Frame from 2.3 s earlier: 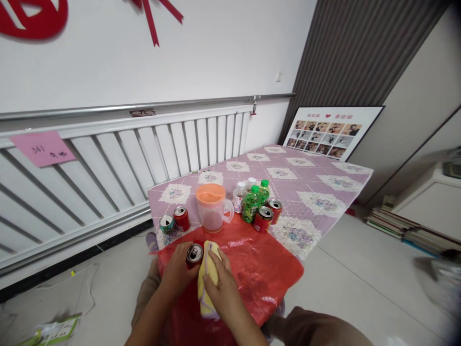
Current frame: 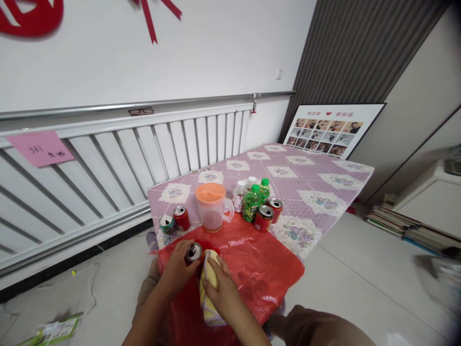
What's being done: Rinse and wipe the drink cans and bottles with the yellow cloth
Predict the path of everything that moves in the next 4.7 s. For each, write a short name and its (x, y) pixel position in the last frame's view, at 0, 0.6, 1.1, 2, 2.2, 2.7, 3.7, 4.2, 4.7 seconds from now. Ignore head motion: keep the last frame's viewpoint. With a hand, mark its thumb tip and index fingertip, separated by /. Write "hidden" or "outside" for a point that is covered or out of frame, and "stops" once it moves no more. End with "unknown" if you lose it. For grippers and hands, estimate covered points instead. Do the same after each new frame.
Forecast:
yellow cloth: (210, 285) (210, 283) (209, 276) (209, 274) (211, 282) (210, 275) (211, 286) (209, 278) (210, 284)
right hand: (208, 281)/(208, 258) (208, 279)/(208, 255) (208, 274)/(208, 250) (208, 273)/(208, 248) (208, 277)/(209, 255) (209, 274)/(208, 249) (209, 283)/(208, 258) (209, 277)/(207, 251) (209, 282)/(207, 256)

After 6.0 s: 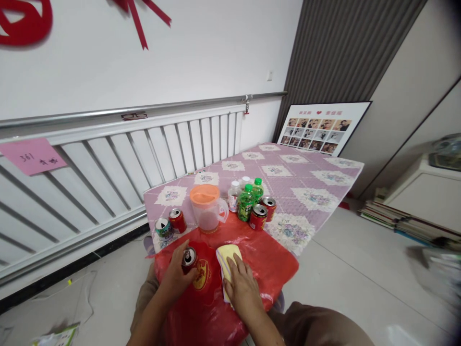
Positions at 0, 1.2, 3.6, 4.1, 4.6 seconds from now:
red drink can: (189, 261) (249, 271) (287, 222) stops
yellow cloth: (229, 268) (231, 257) hidden hidden (228, 259)
left hand: (191, 268)/(188, 241) (246, 277)/(239, 241) unknown
right hand: (230, 280)/(227, 258) (245, 282)/(251, 257) (280, 229)/(286, 216) (286, 232)/(293, 221) (287, 244)/(292, 235)

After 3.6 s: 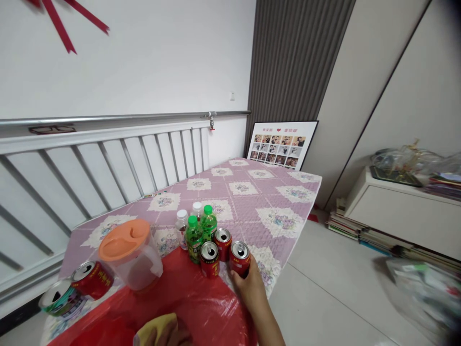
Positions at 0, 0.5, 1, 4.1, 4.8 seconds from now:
yellow cloth: hidden hidden (159, 334) (198, 329) (198, 340)
right hand: (234, 269)/(243, 248) (240, 274)/(250, 254) (239, 296)/(247, 278) (172, 325)/(173, 296) (170, 328)/(172, 299)

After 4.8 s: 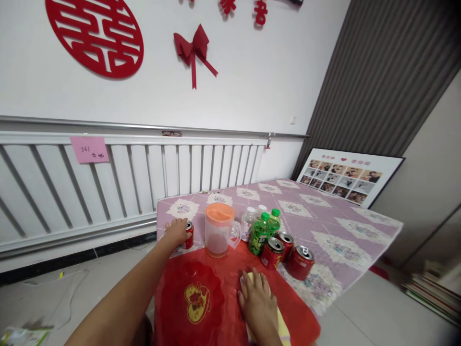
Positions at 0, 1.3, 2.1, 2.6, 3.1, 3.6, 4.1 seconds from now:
red drink can: (187, 235) (188, 284) stops
clear pitcher with orange lid: (219, 229) (219, 229) (219, 229) (219, 229) (218, 232) (227, 251) (227, 265)
left hand: (189, 234)/(188, 222) (189, 295)/(187, 256) (187, 292)/(185, 261) (184, 294)/(185, 266) stops
right hand: (245, 291)/(244, 273) (242, 290)/(242, 272) (242, 286)/(244, 273) (234, 230)/(237, 227) (229, 224)/(231, 234) (244, 224)/(253, 242) (235, 234)/(247, 252)

